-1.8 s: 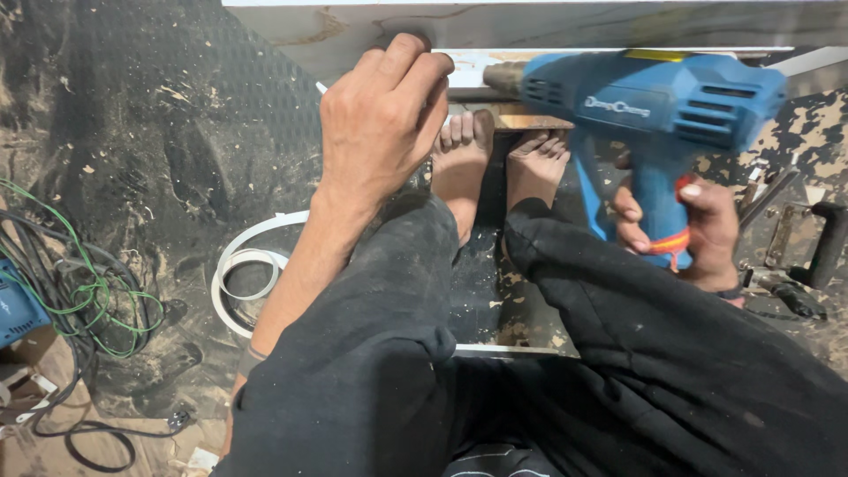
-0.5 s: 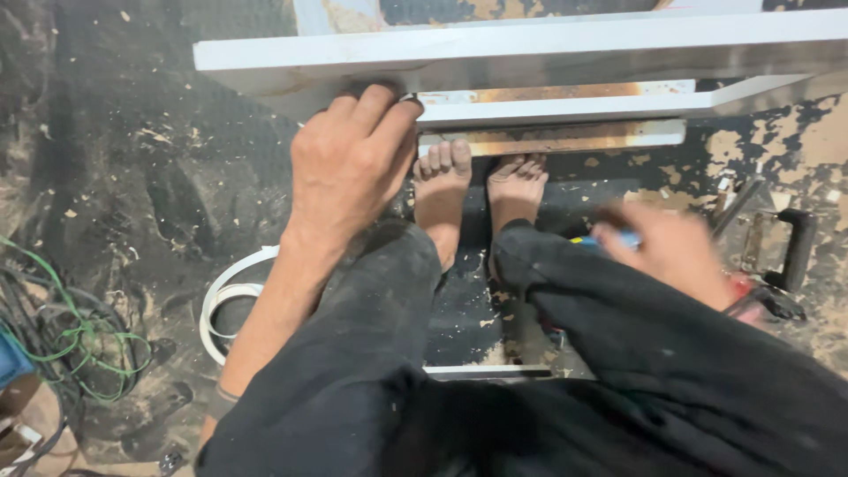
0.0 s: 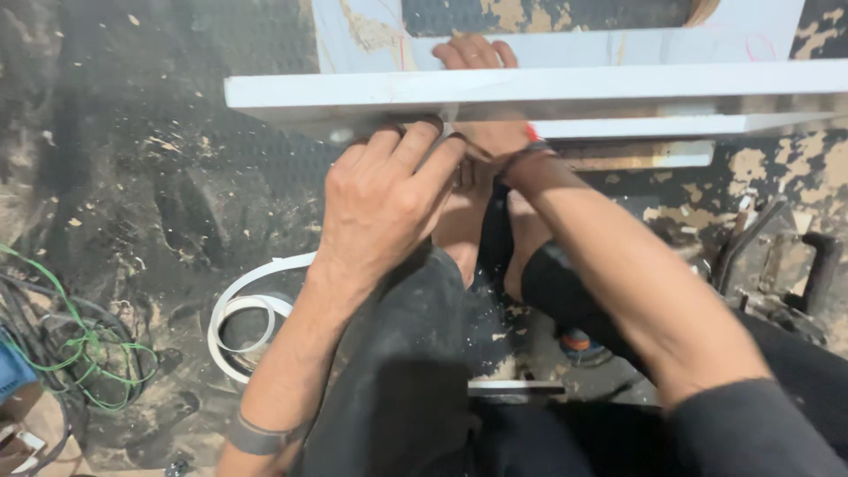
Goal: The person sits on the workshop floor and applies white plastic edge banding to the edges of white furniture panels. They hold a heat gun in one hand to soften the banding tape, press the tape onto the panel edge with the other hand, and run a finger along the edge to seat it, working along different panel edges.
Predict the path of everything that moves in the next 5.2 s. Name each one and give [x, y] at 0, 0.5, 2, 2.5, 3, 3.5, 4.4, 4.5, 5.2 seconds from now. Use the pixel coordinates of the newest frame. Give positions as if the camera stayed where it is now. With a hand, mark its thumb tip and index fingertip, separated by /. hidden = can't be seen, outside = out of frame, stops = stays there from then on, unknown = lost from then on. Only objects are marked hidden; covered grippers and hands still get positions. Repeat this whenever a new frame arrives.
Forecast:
white marble-patterned cutout panel: [543, 103] [561, 111] [550, 112] [534, 111] [530, 111] [517, 125] [541, 122] [547, 119] [545, 107]
coiled white edge banding strip: [248, 305] [259, 303] [264, 312] [261, 312] [264, 312] [259, 314] [237, 328] stops
left hand: [450, 176]/[452, 143] [453, 186]/[458, 153] [444, 175]/[452, 150] [454, 174]/[451, 153] [451, 171]/[453, 150] [444, 175]/[448, 159] [449, 161]/[448, 144] [446, 159]/[448, 140] [456, 158]/[457, 133]
right hand: [433, 104]/[433, 55] [589, 93]/[608, 31] [440, 171]/[462, 131] [437, 155]/[437, 128] [441, 156]/[442, 127] [448, 143]/[447, 127] [448, 122]/[465, 114] [443, 119]/[457, 111] [451, 164]/[479, 105]

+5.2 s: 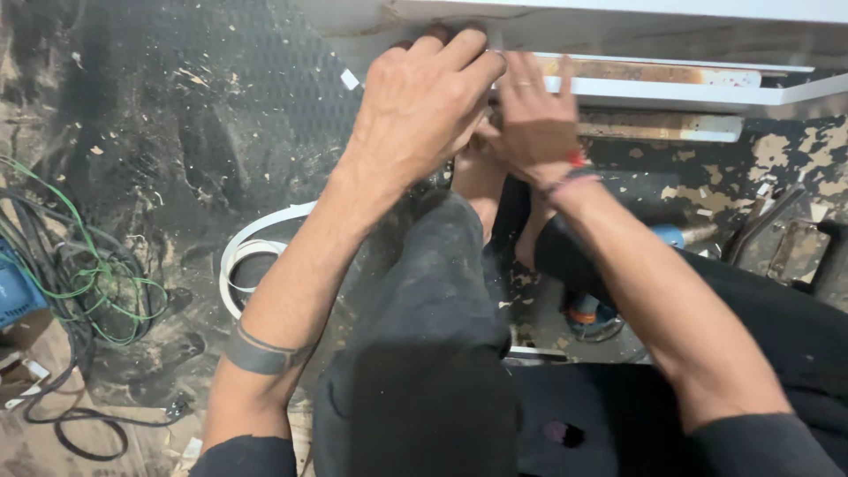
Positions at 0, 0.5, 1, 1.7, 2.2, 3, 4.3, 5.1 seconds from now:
white marble-patterned cutout panel: [583, 40] [595, 40] [630, 35] [651, 41] [689, 62] [712, 29] outside outside
coiled white edge banding strip: [252, 248] [260, 246] [253, 253] [310, 215] [341, 237] [308, 234] [341, 177] [419, 182]
left hand: [484, 94]/[490, 66] [479, 105]/[484, 73] [478, 95]/[501, 68] [332, 214]/[331, 186] [504, 58]/[555, 5] [408, 78]/[431, 20] [627, 76]/[660, 45] [459, 188]/[455, 102]
right hand: [472, 119]/[506, 57] [470, 133]/[499, 61] [614, 136]/[603, 108] [749, 35]/outside outside [597, 115]/[618, 101] outside [525, 142]/[537, 130]

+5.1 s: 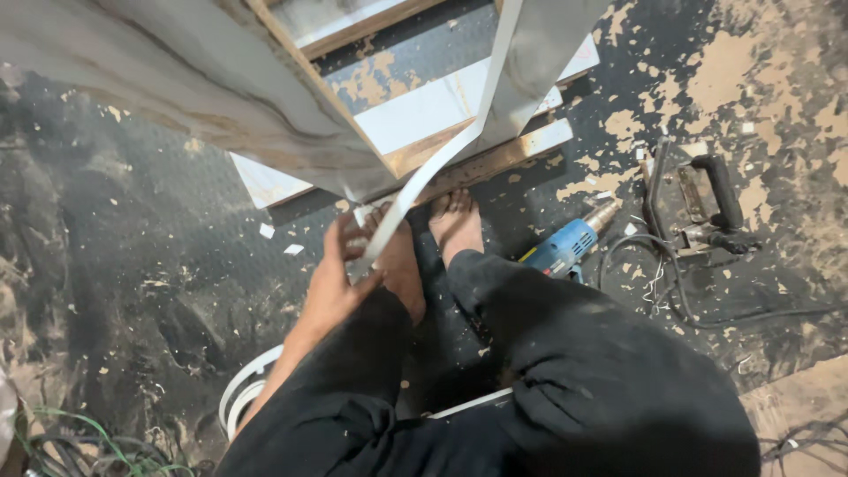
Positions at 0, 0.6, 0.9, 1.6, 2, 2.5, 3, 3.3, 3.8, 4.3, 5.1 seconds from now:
blue heat gun: [562, 252] [562, 252] [562, 252] [631, 223] [728, 144] [683, 102] [662, 100] [645, 101] [648, 94] [633, 85] [589, 87]
white marble-patterned cutout panel: [398, 93] [391, 75] [400, 64] [390, 79] [395, 91] [404, 108] [411, 108] [405, 109] [407, 108] [394, 127] [393, 130]
coiled white edge banding strip: [344, 285] [294, 280] [203, 310] [417, 132] [191, 334] [194, 346] [206, 333] [205, 334] [212, 333] stops
left hand: [381, 274]/[345, 213] [339, 252]/[342, 239] [365, 192]/[360, 158] [368, 163]/[361, 149] [380, 155]/[373, 146] [380, 174]/[380, 154] [409, 146]/[406, 139] [418, 138]/[407, 126] [417, 141]/[411, 133] [397, 141]/[389, 135] [400, 137]/[398, 133]
right hand: [445, 204]/[450, 191] [449, 206]/[451, 193] [450, 203]/[452, 190] [460, 211]/[469, 196] [796, 224]/[742, 231] [802, 189]/[754, 227] [764, 178]/[707, 174] [749, 171]/[700, 194] [758, 161]/[721, 191] [726, 128]/[725, 150] [654, 125]/[631, 118]

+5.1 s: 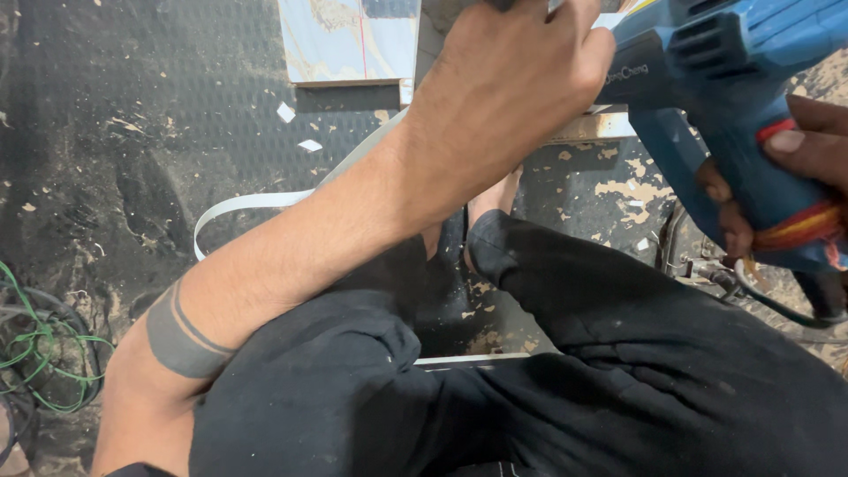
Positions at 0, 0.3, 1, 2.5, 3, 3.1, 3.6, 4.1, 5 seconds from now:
blue heat gun: [709, 86] [711, 83] [713, 84] [695, 80] [725, 124] [726, 158] [581, 216] [634, 211] [634, 211]
white marble-patterned cutout panel: [543, 40] [547, 42] [544, 46] [541, 46] [551, 40] [567, 45] [572, 32] stops
left hand: [546, 52]/[548, 46] [549, 49]/[553, 46] [544, 42]/[552, 41] [529, 38]/[534, 50] [531, 54]/[546, 48] [528, 64]/[550, 46] [532, 74]/[541, 63] [552, 73]/[556, 62] [550, 72]/[564, 55]
right hand: [750, 149]/[715, 135] [755, 146]/[721, 140] [764, 146]/[736, 141] [745, 139]/[704, 125] [765, 181]/[732, 209] [777, 232]/[740, 224] [595, 257]/[601, 240] [581, 201]/[586, 176] [547, 113]/[555, 104]

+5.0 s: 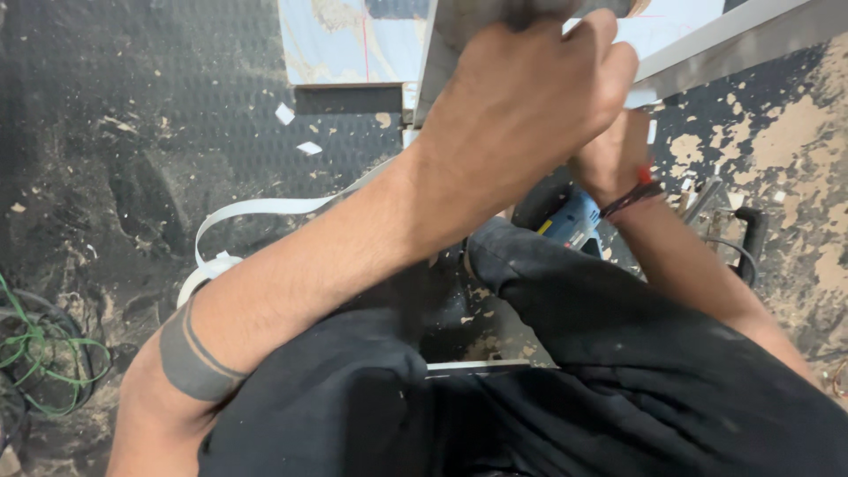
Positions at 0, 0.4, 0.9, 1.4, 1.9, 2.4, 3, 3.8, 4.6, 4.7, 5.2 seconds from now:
white marble-patterned cutout panel: [590, 40] [586, 46] [566, 35] [541, 15] [496, 14] [495, 19] [481, 8] [472, 36] [480, 35] [480, 37] [488, 33]
coiled white edge banding strip: [238, 212] [261, 206] [276, 206] [293, 214] [518, 100] [508, 102] [496, 101] [477, 92] stops
left hand: [562, 84]/[579, 69] [556, 91]/[567, 81] [548, 98]/[576, 65] [519, 139]/[546, 95] [535, 109]/[529, 104] [540, 112]/[534, 101] [528, 113]/[519, 102] [517, 108]/[519, 94] [515, 101]/[514, 84] [515, 104]/[513, 84] [523, 99]/[515, 85]
right hand: [551, 118]/[559, 108] [541, 151]/[544, 138] [559, 143]/[563, 80] [531, 146]/[529, 106] [512, 136]/[518, 80] [542, 110]/[538, 51] [495, 107]/[499, 47] [476, 154]/[493, 92] [504, 131]/[519, 76] [500, 136]/[517, 82] [473, 158]/[494, 84]

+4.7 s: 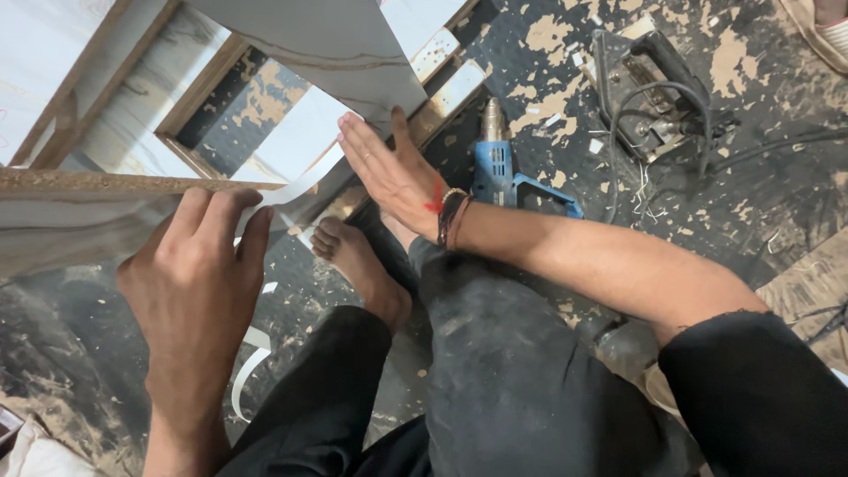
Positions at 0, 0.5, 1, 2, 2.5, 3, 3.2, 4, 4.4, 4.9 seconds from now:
blue heat gun: [498, 179] [498, 179] [498, 179] [498, 179] [498, 179] [498, 179] [498, 179] [533, 166] [535, 164] [597, 124]
white marble-patterned cutout panel: [252, 159] [256, 152] [262, 153] [185, 143] [203, 143] [216, 149] [215, 149] [220, 155] stops
coiled white edge banding strip: [285, 195] [282, 195] [283, 193] [300, 180] [209, 395] [222, 388] [220, 391] [325, 321] [250, 326] [190, 207]
left hand: [268, 209]/[250, 203] [266, 204]/[248, 204] [266, 206]/[250, 209] [270, 204]/[252, 205] [296, 212]/[256, 194] [275, 195]/[257, 191] [275, 193]/[259, 187] [326, 346]/[328, 332] [244, 327]/[254, 314] [169, 226]/[181, 190]
right hand: [373, 174]/[344, 131] [366, 208]/[325, 152] [361, 195]/[322, 151] [376, 195]/[327, 142] [378, 192]/[336, 151] [368, 148]/[362, 139] [365, 150]/[354, 138] [550, 195]/[559, 148] [559, 195]/[564, 143] [660, 171]/[635, 135]

